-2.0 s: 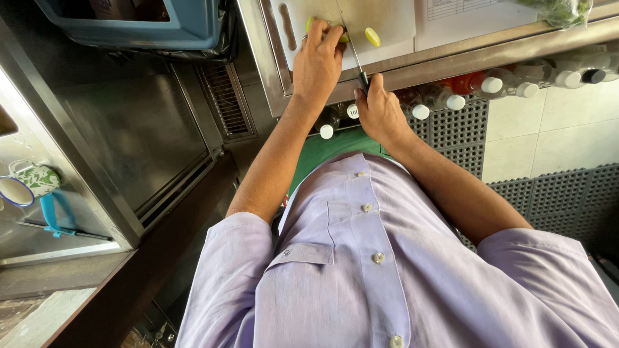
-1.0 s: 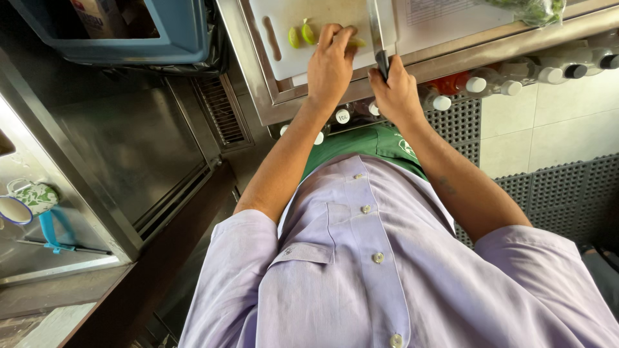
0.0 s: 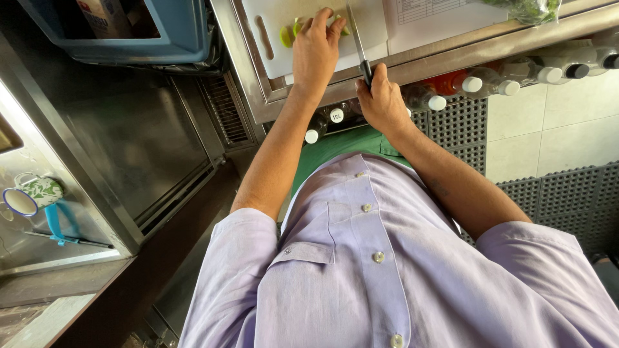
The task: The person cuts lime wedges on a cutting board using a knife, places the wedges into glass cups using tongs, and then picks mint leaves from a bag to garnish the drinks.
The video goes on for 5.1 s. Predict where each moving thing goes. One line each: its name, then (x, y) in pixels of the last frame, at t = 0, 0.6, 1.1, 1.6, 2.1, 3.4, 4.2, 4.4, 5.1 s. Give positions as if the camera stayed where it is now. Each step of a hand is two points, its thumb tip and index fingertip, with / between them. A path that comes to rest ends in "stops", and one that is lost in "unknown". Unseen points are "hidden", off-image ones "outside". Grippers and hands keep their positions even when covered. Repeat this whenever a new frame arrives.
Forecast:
black-handled kitchen knife: (360, 48) (356, 49) (352, 41) (357, 50) (358, 48) (354, 46) (358, 46) (354, 33) (373, 16)
pale lime wedge: (341, 28) (340, 22) (341, 20) (343, 26) (343, 20) (339, 13) (339, 13) (334, 19) (316, 24)
left hand: (343, 21)/(331, 13) (341, 27)/(334, 13) (340, 26)/(334, 15) (336, 32)/(340, 18) (342, 26)/(342, 13) (339, 24)/(340, 9) (340, 24)/(339, 9) (337, 30)/(333, 14) (315, 42)/(296, 23)
right hand: (358, 82)/(375, 79) (353, 81)/(368, 78) (352, 71)/(365, 68) (355, 80)/(369, 76) (357, 76)/(370, 69) (354, 78)/(367, 71) (358, 79)/(371, 73) (357, 72)/(370, 64) (380, 46)/(389, 36)

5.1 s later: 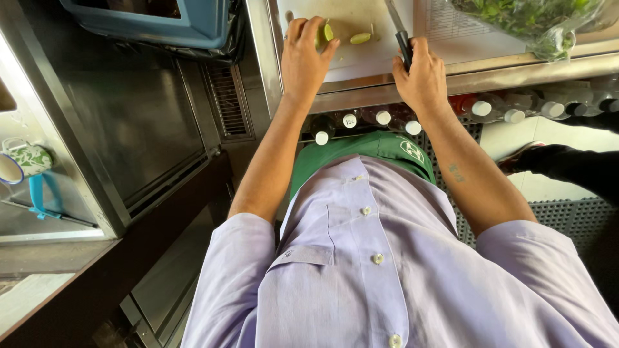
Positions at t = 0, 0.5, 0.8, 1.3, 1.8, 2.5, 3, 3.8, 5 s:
black-handled kitchen knife: (399, 27) (387, 22) (388, 10) outside outside (379, 43) (360, 56) (354, 66) (372, 61)
pale lime wedge: (360, 38) (360, 38) (360, 38) (360, 38) (360, 38) (360, 38) (360, 38) (360, 38) (382, 12)
green lime wedge: (328, 32) (325, 42) (321, 29) (321, 29) (321, 29) (323, 35) (327, 34) (331, 32) (322, 15)
left hand: (336, 44)/(320, 23) (322, 51)/(323, 29) (315, 46)/(308, 18) (307, 52)/(301, 30) (324, 78)/(324, 64) (327, 44)/(321, 24) (319, 36)/(318, 30) (332, 42)/(329, 20) (372, 20)/(376, 4)
right hand: (398, 57)/(408, 48) (396, 65)/(409, 38) (399, 69)/(411, 33) (393, 55)/(394, 36) (366, 50)/(366, 36) (391, 80)/(394, 61) (376, 96)/(374, 75) (368, 111)/(375, 77) (364, 82)/(379, 48)

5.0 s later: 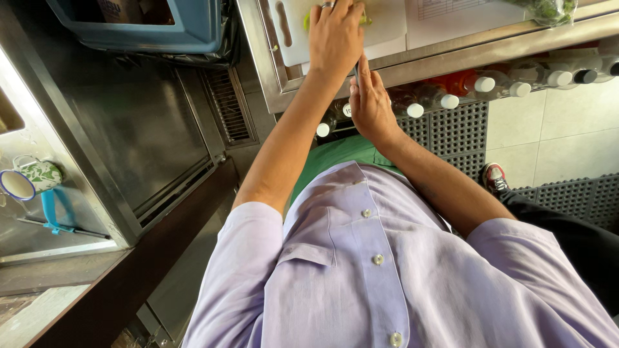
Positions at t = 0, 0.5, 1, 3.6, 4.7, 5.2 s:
black-handled kitchen knife: (357, 68) (364, 38) (378, 39) (357, 9) (369, 12) (370, 13)
pale lime wedge: (362, 18) (323, 10) (320, 13) (320, 21) stops
left hand: (357, 23)/(360, 6) (327, 13)/(321, 4) (322, 15)/(315, 10) unknown
right hand: (354, 86)/(366, 51) (361, 80)/(377, 46) (374, 79)/(391, 49) (367, 62)/(372, 40) (368, 67)/(376, 44) (369, 68)/(377, 46)

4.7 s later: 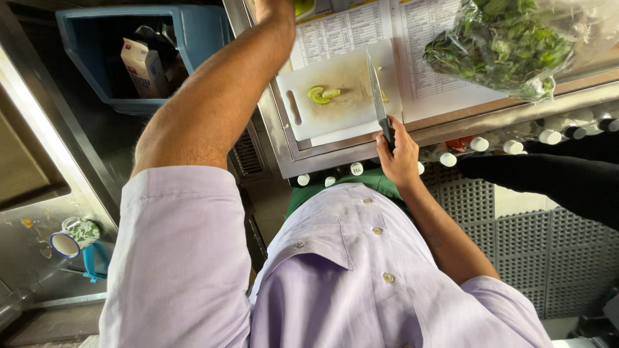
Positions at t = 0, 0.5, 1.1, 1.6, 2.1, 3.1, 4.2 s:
black-handled kitchen knife: (380, 102) (381, 102) (381, 102) (372, 106) (373, 113) (341, 143) (343, 135)
large lime wedge: hidden hidden hidden (324, 84) (334, 121) (322, 132) (331, 116)
right hand: (379, 135)/(385, 117) (380, 135)/(386, 118) (381, 135)/(387, 118) (377, 140)/(381, 123) (381, 148)/(381, 131) (358, 170)/(358, 151) (347, 165)/(351, 143)

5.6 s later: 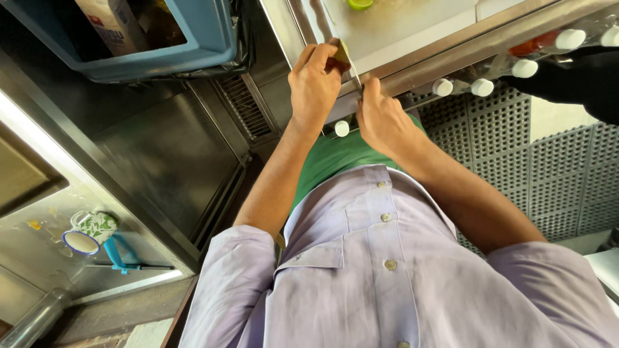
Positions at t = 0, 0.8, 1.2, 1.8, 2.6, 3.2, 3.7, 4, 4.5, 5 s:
black-handled kitchen knife: (352, 68) (351, 70) (351, 71) (348, 63) (352, 66) (357, 68) (365, 63) (362, 70) (359, 80) (358, 71)
left hand: (339, 59)/(333, 53) (341, 58)/(331, 60) (338, 65)/(334, 55) (334, 53)/(330, 47) (330, 53)/(332, 44) (329, 54)/(330, 31) (336, 57)/(333, 39) (333, 52)/(325, 32) (332, 45)/(328, 33) (343, 57)/(336, 33)
right hand: (361, 105)/(366, 87) (361, 109)/(369, 98) (358, 104)/(367, 91) (351, 107)/(364, 97) (358, 108)/(371, 102) (364, 97)/(378, 91) (371, 100)/(381, 89) (370, 104)/(381, 89) (368, 110)/(378, 96) (364, 107)/(373, 92)

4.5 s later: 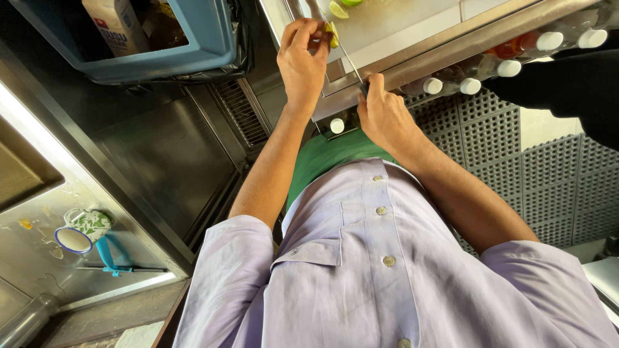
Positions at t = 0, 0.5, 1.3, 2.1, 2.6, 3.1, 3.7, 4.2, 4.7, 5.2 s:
black-handled kitchen knife: (353, 67) (351, 59) (343, 66) (352, 65) (339, 60) (346, 51) (347, 65) (347, 64) (345, 48) (347, 61)
large lime wedge: (331, 35) (334, 30) (324, 36) (333, 41) (327, 48) (320, 46) (325, 47) (326, 46) (333, 45) (332, 45)
left hand: (326, 34)/(322, 22) (337, 45)/(329, 20) (329, 47)/(319, 29) (334, 51)/(330, 31) (328, 54)/(325, 43) (336, 55)/(322, 33) (325, 55)/(319, 41) (324, 55)/(319, 40) (334, 50)/(324, 41) (325, 50)/(323, 38)
right hand: (361, 97)/(372, 83) (358, 94)/(366, 80) (351, 99)/(360, 84) (359, 95)/(369, 79) (354, 90)/(361, 79) (357, 80)/(369, 72) (360, 98)/(373, 92) (366, 92)/(372, 79) (356, 78)/(367, 69) (355, 88)/(366, 78)

